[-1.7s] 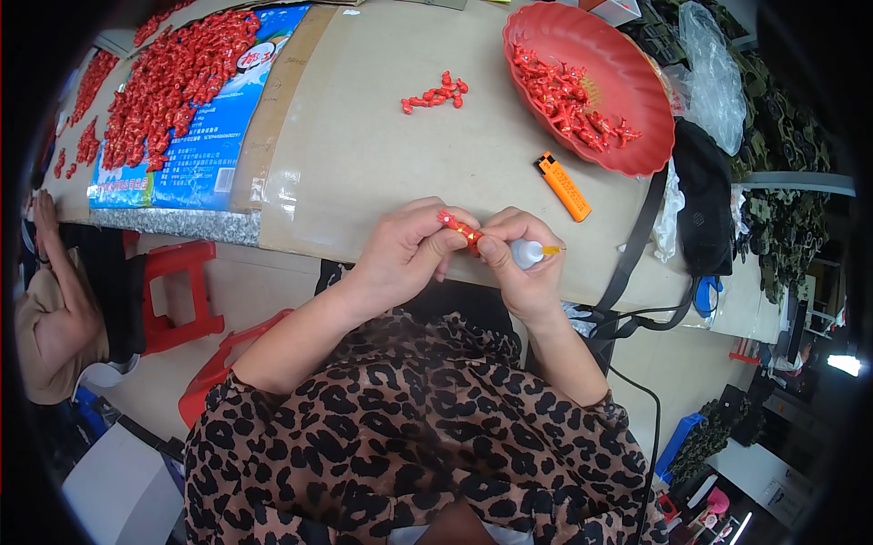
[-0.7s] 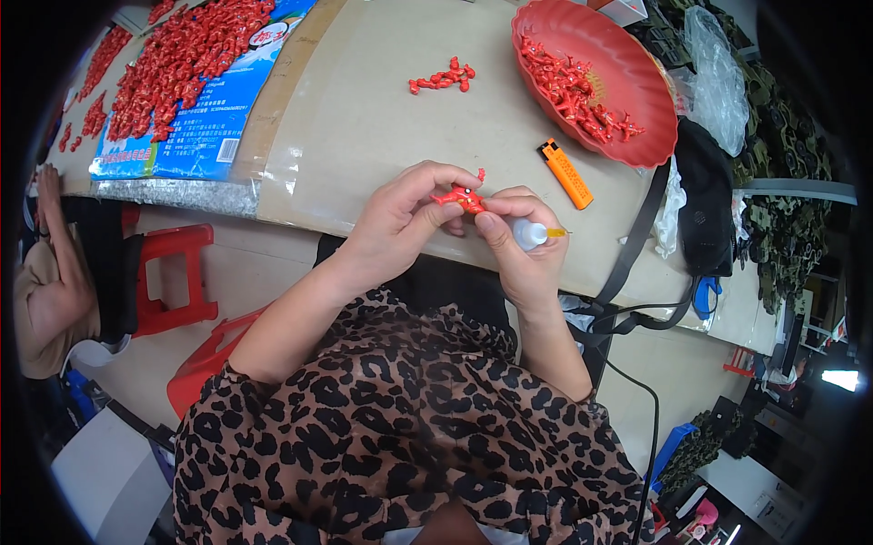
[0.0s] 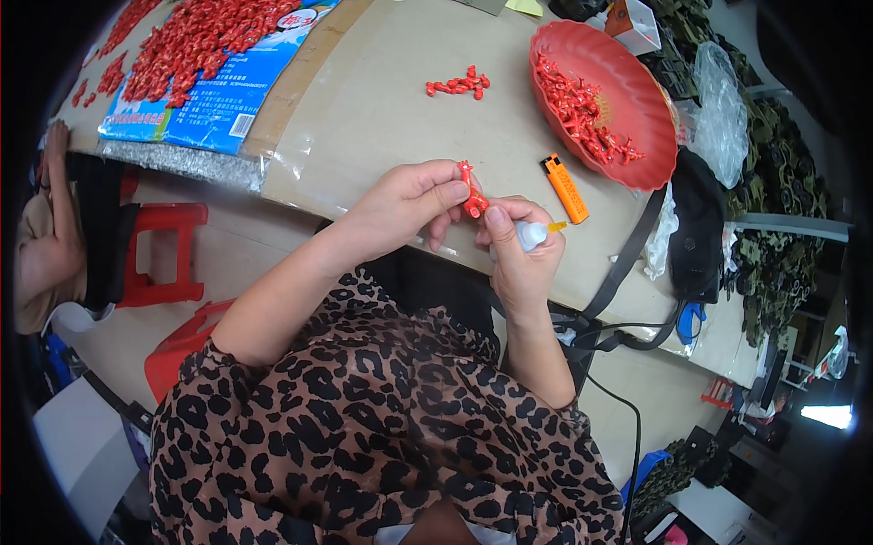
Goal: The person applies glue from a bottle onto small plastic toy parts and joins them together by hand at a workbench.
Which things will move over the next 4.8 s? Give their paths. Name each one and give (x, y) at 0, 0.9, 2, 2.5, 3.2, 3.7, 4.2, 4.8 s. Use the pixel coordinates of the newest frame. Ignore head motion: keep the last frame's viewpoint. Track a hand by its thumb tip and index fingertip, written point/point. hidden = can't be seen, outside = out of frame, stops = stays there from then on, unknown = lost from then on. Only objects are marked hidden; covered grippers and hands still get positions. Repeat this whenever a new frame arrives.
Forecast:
white glue bottle with yellow nozzle: (532, 234) (526, 235) (528, 219) (523, 213) (523, 207) (537, 223) (532, 220) (526, 225)
red plastic toy figure: (472, 191) (478, 199) (466, 194) (463, 196) (463, 198) (554, 117) hidden hidden
left hand: (467, 185)/(476, 204) (478, 181)/(481, 212) (470, 204)/(485, 190) (468, 210)/(480, 198) (464, 213)/(476, 202) (555, 135)/(549, 122) outside outside
right hand: (492, 213)/(485, 209) (486, 216)/(491, 227) (487, 210)/(486, 207) (482, 210)/(487, 213) (482, 210)/(486, 214) (534, 222)/(543, 199) (520, 219)/(533, 203) (512, 228)/(528, 208)

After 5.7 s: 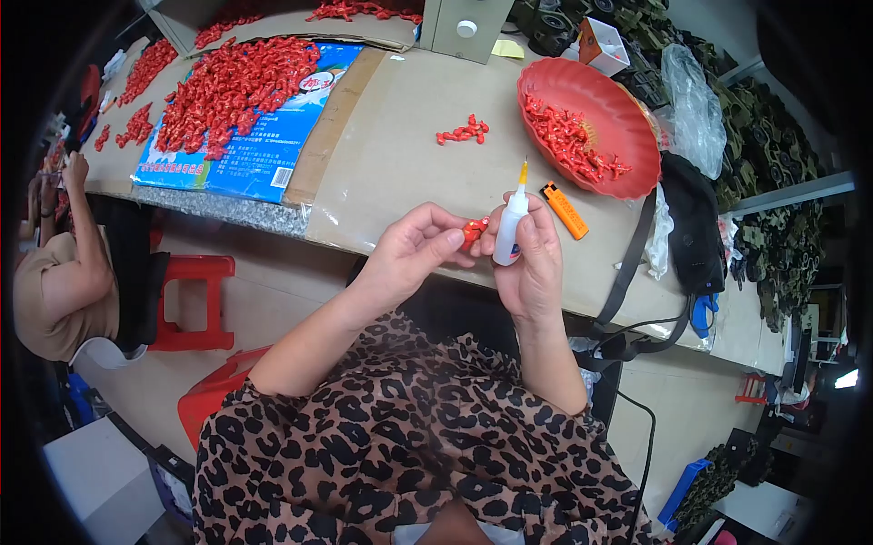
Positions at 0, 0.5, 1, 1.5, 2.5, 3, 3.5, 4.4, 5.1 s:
white glue bottle with yellow nozzle: (511, 226) (500, 226) (518, 209) (521, 199) (530, 232) (527, 232) (526, 232) (529, 233) (519, 198)
red plastic toy figure: (472, 232) (464, 227) (462, 219) (478, 223) (451, 206) hidden hidden (448, 203) (477, 206)
left hand: (463, 239)/(468, 228) (458, 228)/(465, 215) (463, 227)/(471, 207) (475, 228)/(480, 201) (462, 215)/(454, 195) unknown
right hand: (530, 219)/(512, 200) (521, 210)/(493, 192) (533, 205)/(522, 187) (545, 199)/(524, 184) (525, 233)/(536, 220) (519, 234)/(534, 219) (515, 235)/(534, 220) (519, 234)/(534, 221) (554, 194)/(526, 184)

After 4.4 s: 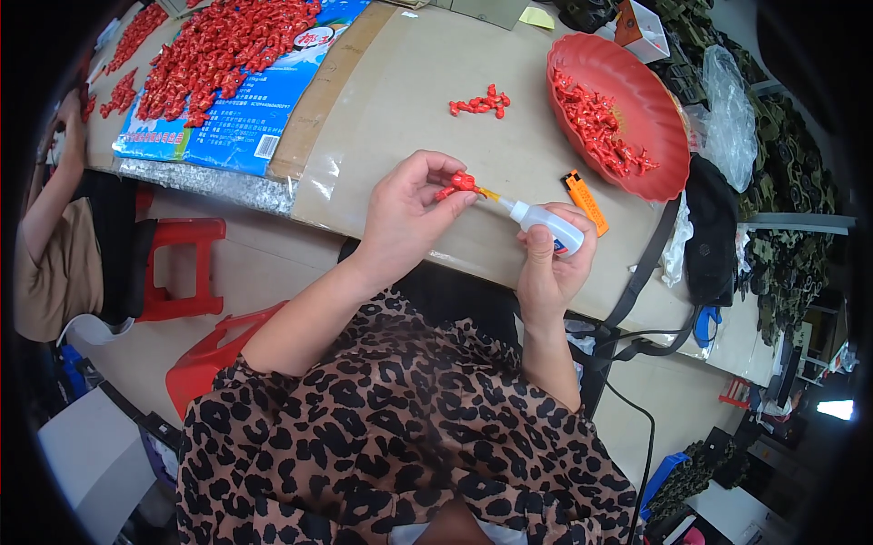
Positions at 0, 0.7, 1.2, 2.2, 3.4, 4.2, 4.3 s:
white glue bottle with yellow nozzle: (547, 228) (542, 189) (545, 208) (551, 207) hidden (566, 208) (565, 210)
red plastic toy figure: (458, 184) (493, 192) (487, 206) (452, 194) (451, 195) (452, 186) (453, 183)
left hand: (472, 196)/(464, 173) (487, 198)/(489, 184) (480, 231)/(490, 201) (454, 206)/(462, 190) (451, 210)/(459, 194) (458, 206)/(466, 184) (458, 206)/(466, 182)
right hand: (536, 227)/(554, 214) (583, 189)/(551, 174) (574, 216)/(552, 195) (557, 208)/(555, 194) unknown

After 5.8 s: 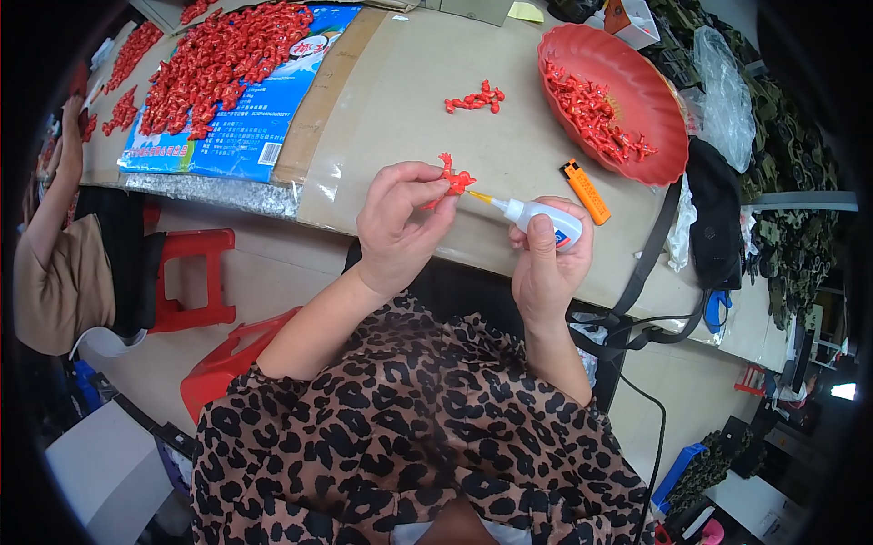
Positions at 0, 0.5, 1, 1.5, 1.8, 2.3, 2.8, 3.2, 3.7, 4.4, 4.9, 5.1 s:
white glue bottle with yellow nozzle: (543, 222) (549, 221) (548, 208) (546, 197) (539, 196) (536, 199) (557, 181) (520, 126) (466, 93) (567, 167) (572, 226) (568, 229)
red plastic toy figure: (452, 183) (451, 181) (448, 185) (439, 200) (435, 198) (436, 199) (450, 187) (450, 197) (454, 205) (456, 196) (483, 211) (484, 214)
small red plastic toy part: (449, 106) (449, 106) (449, 106) (449, 106) (449, 106) (449, 106) (449, 106) (449, 106) (475, 125) (515, 155) (524, 206) (521, 212)
left hand: (454, 198)/(445, 188) (445, 198)/(441, 184) (450, 193)/(442, 171) (438, 179)/(481, 183) (440, 185)/(483, 189) (438, 186)/(482, 187) (444, 178)/(465, 156) (443, 198)/(459, 167) (446, 205)/(469, 179) (452, 199)/(466, 176) (480, 218)/(487, 204) (480, 220)/(488, 206)
right hand: (539, 220)/(549, 207) (549, 215)/(555, 206) (575, 202)/(555, 195) (550, 190)/(543, 181) (540, 192)/(542, 180) (535, 194)/(538, 185) (557, 182)/(565, 156) (517, 115)/(516, 103) (453, 107)/(471, 96) (528, 166)/(530, 157) (532, 216)/(532, 203) (528, 224)/(528, 212)

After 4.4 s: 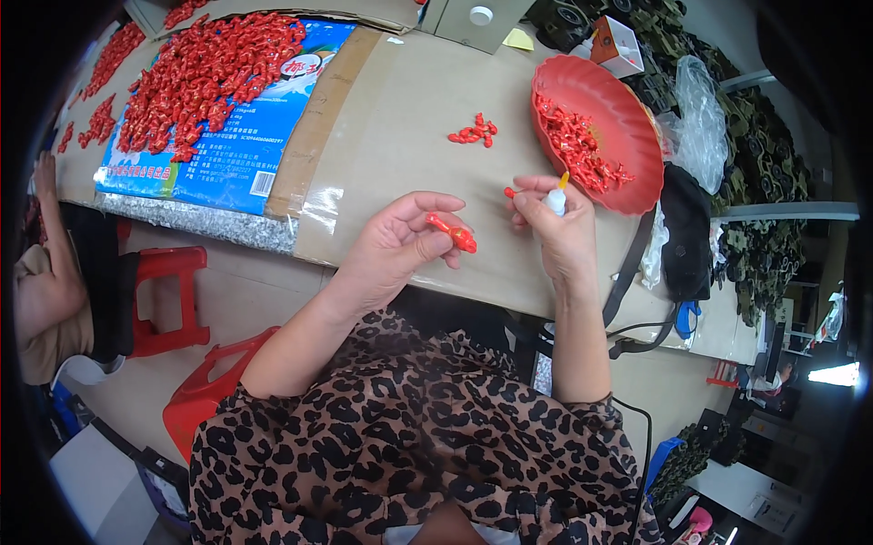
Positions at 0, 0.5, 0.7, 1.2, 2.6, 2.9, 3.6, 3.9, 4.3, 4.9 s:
white glue bottle with yellow nozzle: (555, 202) (560, 258) (556, 261) (543, 272) (534, 246) (532, 248) (537, 248) (533, 248) stops
red plastic toy figure: (454, 233) (477, 247) (478, 249) (479, 249) (474, 237) (471, 236) (474, 237) (473, 237) (475, 233) (474, 240)
small red plastic toy part: (510, 193) (518, 243) (516, 249) (501, 259) hidden hidden hidden hidden hidden hidden
left hand: (451, 237)/(462, 213) (475, 253)/(481, 239) (475, 255)/(482, 241) (475, 255)/(483, 242) (468, 241)/(476, 229) (467, 241)/(475, 229) (468, 241)/(476, 228) (469, 243)/(479, 228) (473, 241)/(482, 223) (474, 253)/(484, 240)
right hand: (519, 201)/(520, 191) (522, 250)/(522, 237) (519, 258)/(519, 246) (503, 268)/(505, 257) (498, 248)/(495, 243) (496, 249)/(495, 245) (502, 246)/(498, 247) (496, 248)/(495, 245) stops

